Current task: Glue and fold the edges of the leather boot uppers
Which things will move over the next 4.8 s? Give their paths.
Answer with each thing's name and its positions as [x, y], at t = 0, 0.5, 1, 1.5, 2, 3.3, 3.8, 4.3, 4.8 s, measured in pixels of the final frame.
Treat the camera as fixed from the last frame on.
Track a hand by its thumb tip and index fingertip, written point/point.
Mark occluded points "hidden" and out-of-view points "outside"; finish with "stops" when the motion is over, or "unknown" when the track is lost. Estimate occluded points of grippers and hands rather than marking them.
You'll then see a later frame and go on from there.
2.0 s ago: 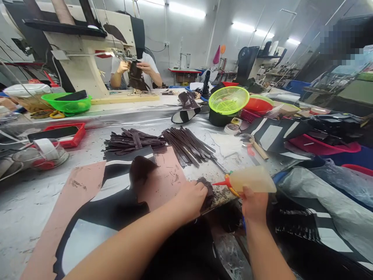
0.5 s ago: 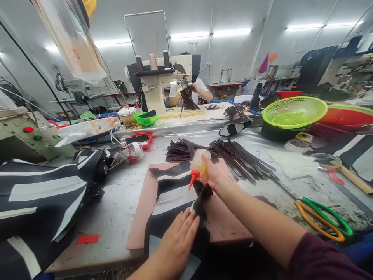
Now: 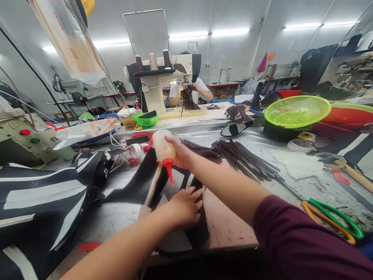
glue squeeze bottle with red nozzle: [164, 149] [236, 153] [249, 165] [225, 158] [216, 155] [228, 183] [238, 202] [293, 207] [298, 205]
black leather boot upper with white strips: [166, 198] [173, 200] [174, 201] [173, 202] [175, 203] [176, 197] [177, 197] [174, 201] hidden
left hand: [199, 219]/[202, 206] [198, 217]/[205, 188] [203, 206]/[201, 183] [203, 206]/[196, 182] [204, 217]/[197, 181] [203, 216]/[198, 180] [203, 218]/[198, 180] [186, 219]/[182, 202] unknown
right hand: [168, 135]/[161, 142] [237, 153]/[235, 151] [246, 167]/[247, 161] [218, 160]/[222, 159] [209, 158]/[214, 157] [222, 184]/[226, 183] [231, 203]/[234, 199] [300, 210]/[282, 202] [308, 207]/[282, 193]

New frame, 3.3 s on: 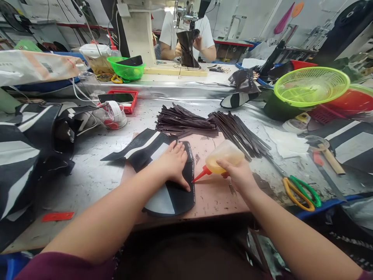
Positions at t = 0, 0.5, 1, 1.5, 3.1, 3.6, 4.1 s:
glue squeeze bottle with red nozzle: [222, 159] [228, 177] [294, 189] [299, 186] hidden [213, 154] [216, 172]
black leather boot upper with white strips: [160, 167] [161, 167] [157, 175] hidden [139, 170] stops
left hand: [189, 188]/[186, 152] [189, 190]/[186, 152] [170, 191]/[167, 175] unknown
right hand: [216, 159]/[218, 158] [222, 179]/[223, 173] [308, 194]/[279, 181] [316, 192]/[281, 173] unknown

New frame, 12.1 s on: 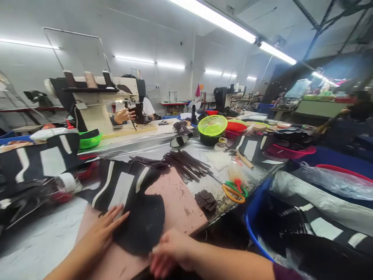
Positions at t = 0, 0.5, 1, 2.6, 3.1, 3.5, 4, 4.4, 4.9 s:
white half-moon toe stiffener: hidden hidden hidden hidden hidden hidden [243, 127] [244, 136] [210, 137]
right hand: [149, 251]/[152, 254] [215, 157]/[216, 155] [216, 156]/[217, 154] [209, 159]/[209, 156] unknown

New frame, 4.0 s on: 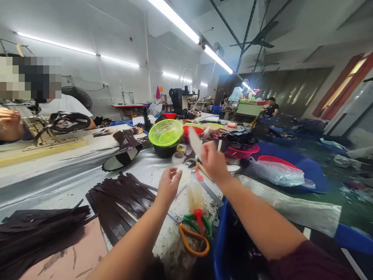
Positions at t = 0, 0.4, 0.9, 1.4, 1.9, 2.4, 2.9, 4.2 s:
white half-moon toe stiffener: [195, 143] [193, 170] [142, 173] [176, 189] [192, 205] [224, 189] [219, 209] [225, 203]
white half-moon toe stiffener: hidden hidden hidden hidden hidden [174, 226] hidden [175, 247]
left hand: [178, 171]/[176, 170] [190, 185]/[186, 180] [143, 181]/[142, 184] [176, 197]/[170, 197] [184, 207]/[180, 209] [177, 216]/[173, 217] [193, 213]/[197, 220] [171, 187]/[170, 181]
right hand: [201, 149]/[200, 150] [201, 197]/[186, 187] [258, 169]/[252, 166] [193, 198]/[190, 191] [207, 204]/[207, 204] [243, 189]/[243, 190] [242, 214]/[240, 217] [231, 216]/[234, 215]

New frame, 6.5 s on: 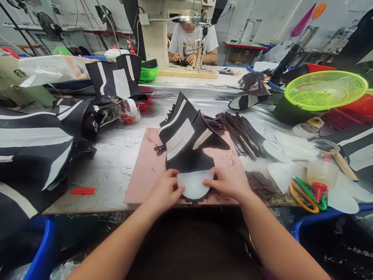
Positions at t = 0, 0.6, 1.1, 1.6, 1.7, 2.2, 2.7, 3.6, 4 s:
glue squeeze bottle with red nozzle: [321, 174] [321, 174] [321, 174] [371, 157] [363, 153] [238, 139] [203, 134] [192, 129] [194, 132]
black leather boot upper with white strips: [186, 144] [186, 144] [172, 154] [155, 166] [146, 175] [130, 180] [132, 174] [135, 169] [136, 167]
white half-moon toe stiffener: [195, 184] [192, 186] [184, 193] [174, 200] [172, 199] [127, 213] [133, 203] [136, 199] [136, 198]
left hand: [182, 186]/[182, 192] [182, 194]/[192, 180] unknown
right hand: [203, 181]/[207, 182] [195, 194]/[188, 178] unknown

